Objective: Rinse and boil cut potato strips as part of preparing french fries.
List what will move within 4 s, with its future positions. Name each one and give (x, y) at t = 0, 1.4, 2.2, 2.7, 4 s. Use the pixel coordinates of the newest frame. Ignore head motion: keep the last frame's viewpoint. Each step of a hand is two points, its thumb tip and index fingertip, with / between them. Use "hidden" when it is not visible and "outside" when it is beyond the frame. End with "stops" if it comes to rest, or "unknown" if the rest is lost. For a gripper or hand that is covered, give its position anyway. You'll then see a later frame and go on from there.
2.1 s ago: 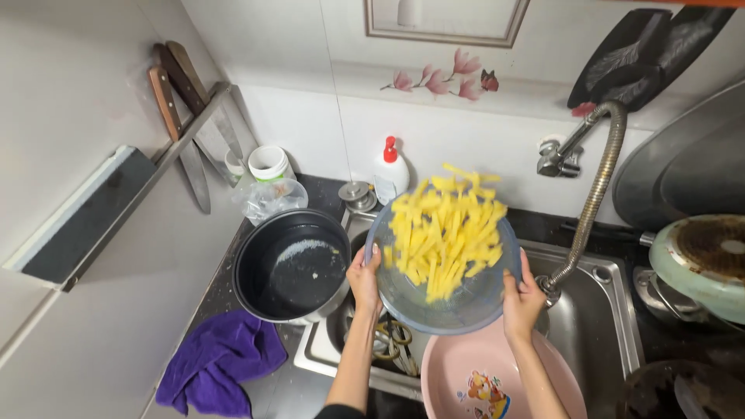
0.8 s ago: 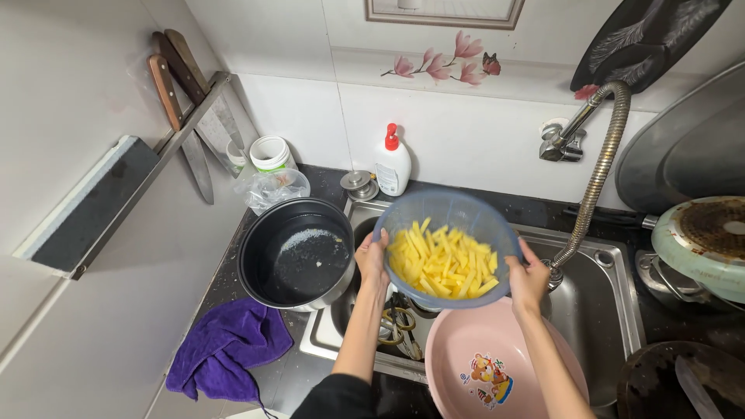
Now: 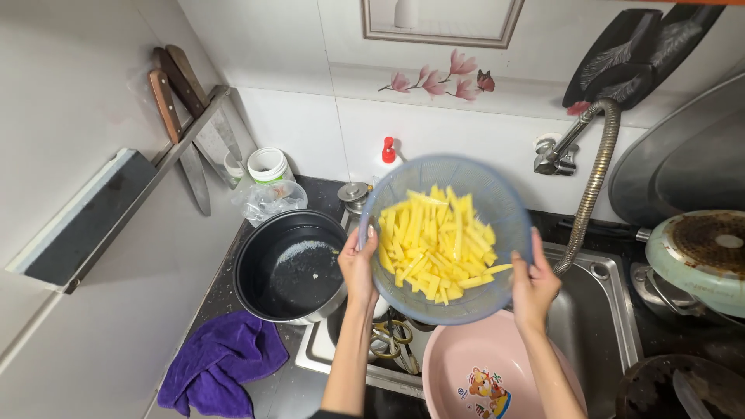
blue colander of potato strips: (445, 239) (456, 250) (503, 352) (501, 364) (665, 367)
pink plastic basin: (501, 375) (501, 375) (501, 375) (501, 375) (673, 381)
left hand: (373, 232)/(375, 224) (383, 233)/(383, 226) (446, 318)/(434, 298) (427, 271)/(429, 253) (572, 326)/(545, 317)
right hand: (509, 257)/(528, 233) (514, 275)/(532, 248) (574, 364)/(588, 390) (597, 304)/(584, 295) outside

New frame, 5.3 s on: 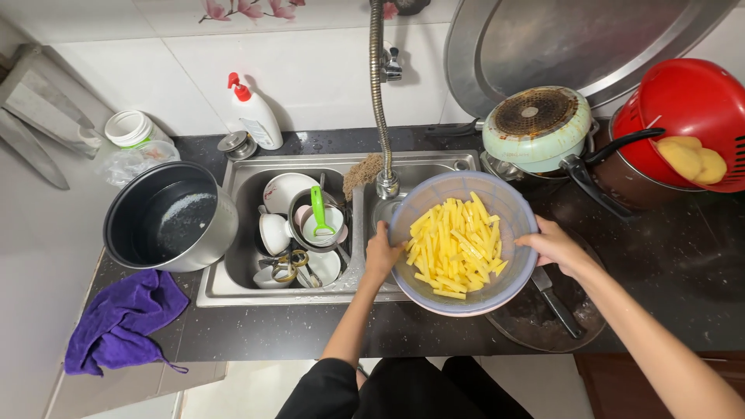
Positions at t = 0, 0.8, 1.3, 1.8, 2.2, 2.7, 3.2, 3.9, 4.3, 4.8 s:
blue colander of potato strips: (462, 242) (448, 247) (455, 236) (463, 198) (448, 230) (449, 215) (480, 218) (508, 240) (576, 271) (685, 280)
pink plastic basin: (466, 250) (459, 253) (475, 246) (509, 209) (523, 163) (522, 174) (483, 263) (528, 263) (583, 287) (687, 295)
left hand: (405, 240)/(389, 229) (387, 253)/(376, 240) (392, 239)/(383, 232) (388, 209)/(391, 210) (379, 231)/(383, 229) (381, 224)/(387, 223) (407, 213)/(401, 211) (430, 229)/(421, 230) (486, 247)/(465, 233) (576, 229)/(565, 217)
right hand: (519, 238)/(519, 219) (510, 215)/(510, 216) (528, 206)/(522, 194) (532, 143)/(530, 126) (532, 157)/(526, 130) (549, 160)/(554, 131) (556, 212)/(552, 206) (600, 213)/(593, 207) (656, 265)/(651, 256) outside

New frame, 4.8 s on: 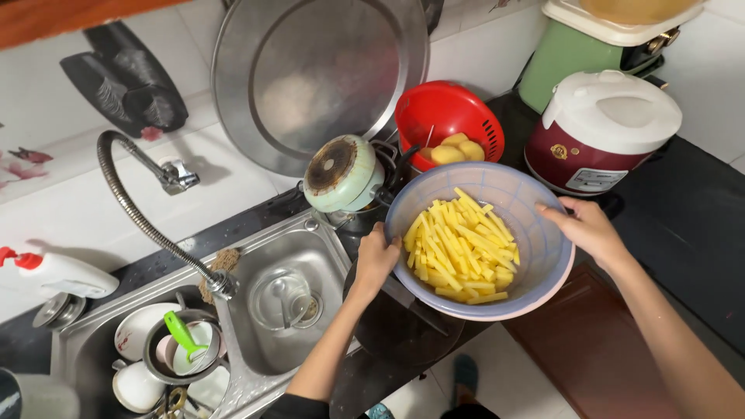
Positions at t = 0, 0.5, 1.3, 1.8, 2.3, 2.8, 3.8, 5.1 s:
blue colander of potato strips: (480, 239) (527, 161) (468, 82) (463, 87) (465, 86) (470, 87) (459, 86) (459, 86)
pink plastic basin: (488, 249) (520, 175) (456, 97) (451, 101) (454, 102) (458, 103) (442, 94) (442, 94)
left hand: (396, 236)/(389, 228) (448, 173)/(442, 177) (433, 102)/(415, 93) (423, 89)/(408, 82) (431, 94)/(415, 85) (437, 99)/(413, 95) (419, 183)/(400, 176) (274, 341)/(253, 326)
right hand: (540, 208)/(544, 206) (570, 128)/(562, 127) (499, 76)/(501, 56) (492, 89)/(493, 76) (495, 89)/(497, 77) (498, 96)/(499, 86) (512, 120)/(509, 104) (381, 268)/(377, 263)

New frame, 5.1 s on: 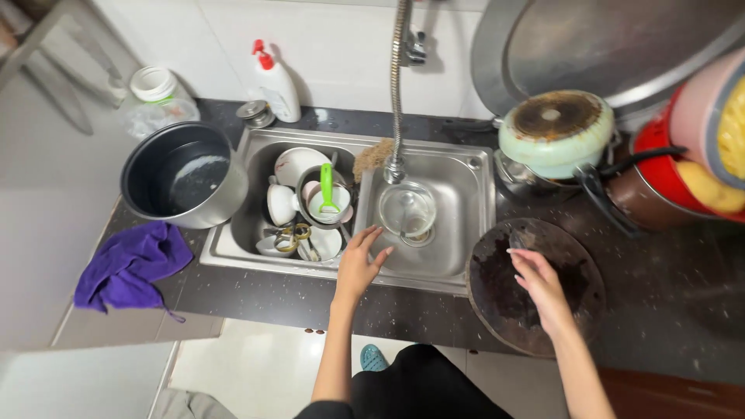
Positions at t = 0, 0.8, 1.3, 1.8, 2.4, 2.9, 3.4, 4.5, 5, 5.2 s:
purple cloth: (132, 268) (132, 268) (132, 268) (132, 268) (132, 268) (132, 268) (132, 268) (141, 266) (145, 258) (151, 253)
left hand: (392, 252)/(382, 229) (346, 252)/(346, 242) (332, 242)/(336, 232) (313, 227)/(315, 218) (340, 204)/(338, 203) (359, 195)/(360, 195) (431, 237)/(445, 231) (177, 291)/(149, 278) (183, 247)/(175, 243) (203, 230)/(209, 229)
right hand: (517, 260)/(512, 252) (457, 242)/(435, 233) (397, 248)/(388, 243) (401, 256)/(413, 216) (423, 223)/(415, 227) (441, 223)/(433, 228) (444, 229)/(455, 204) (205, 281)/(207, 274) (191, 264)/(196, 264) (244, 242)/(247, 241)

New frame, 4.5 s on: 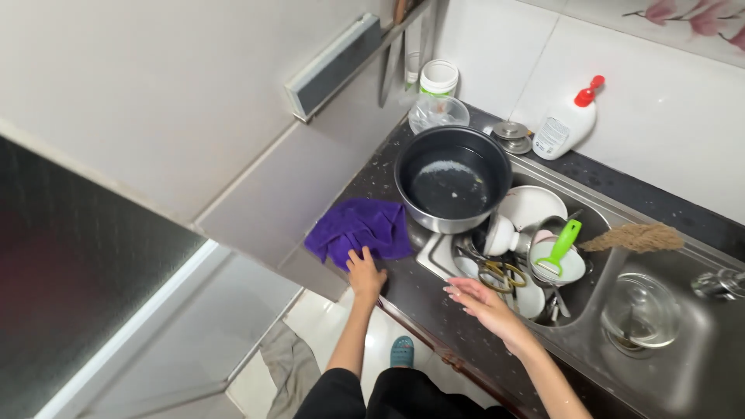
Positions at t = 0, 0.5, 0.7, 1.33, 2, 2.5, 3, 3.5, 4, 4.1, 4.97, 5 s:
brown mesh dish scrubber: (634, 239) (634, 239) (634, 239) (634, 239) (634, 239) (634, 239) (634, 239) (582, 241) (610, 316) (624, 309) (616, 303) (603, 306)
flexible metal faucet hose: (733, 283) (733, 283) (733, 283) (733, 283) outside outside outside stops
left hand: (382, 270)/(367, 248) (401, 233)/(395, 226) (456, 237)/(456, 236) (672, 319)/(660, 311) (721, 258)/(708, 262) (714, 254)/(706, 258) (662, 232)/(664, 230) (595, 256)/(607, 249) (611, 287)/(630, 294) (614, 289)/(631, 292) (603, 273)/(622, 284) (602, 270)/(620, 282)
right hand: (461, 292)/(451, 282) (443, 266)/(436, 264) (504, 271)/(495, 267) (737, 391)/(719, 377) outside outside outside outside (623, 311)/(609, 301) (640, 301)/(613, 288) (644, 315)/(637, 293) (653, 312)/(643, 293)

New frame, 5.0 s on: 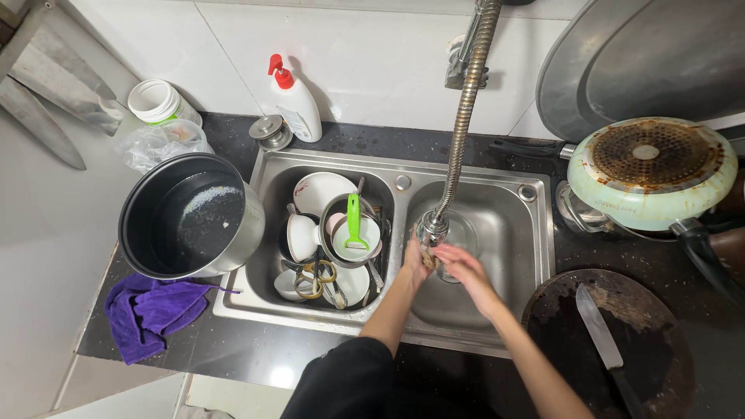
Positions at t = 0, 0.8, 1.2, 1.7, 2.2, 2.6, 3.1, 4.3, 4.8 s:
brown mesh dish scrubber: (428, 260) (429, 247) (425, 255) (408, 243) (344, 228) (313, 206) (282, 201) (369, 117) (369, 118)
white soap bottle with red pump: (297, 104) (297, 104) (297, 104) (297, 104) (297, 104) (297, 104) (280, 109) (378, 105) (388, 112)
left hand: (418, 226)/(435, 230) (403, 234)/(415, 237) (421, 223)/(432, 226) (404, 214)/(411, 225) (343, 204)/(347, 211) (293, 188)/(315, 189) (263, 185)/(284, 184) (353, 98)/(361, 98) (353, 102)/(362, 100)
right hand: (448, 264)/(439, 246) (427, 234)/(428, 232) (479, 235)/(473, 228) (486, 237)/(481, 232) (384, 231)/(389, 226) (300, 128)/(318, 91) (268, 117)/(287, 86) (361, 46)/(376, 82) (373, 77)/(378, 88)

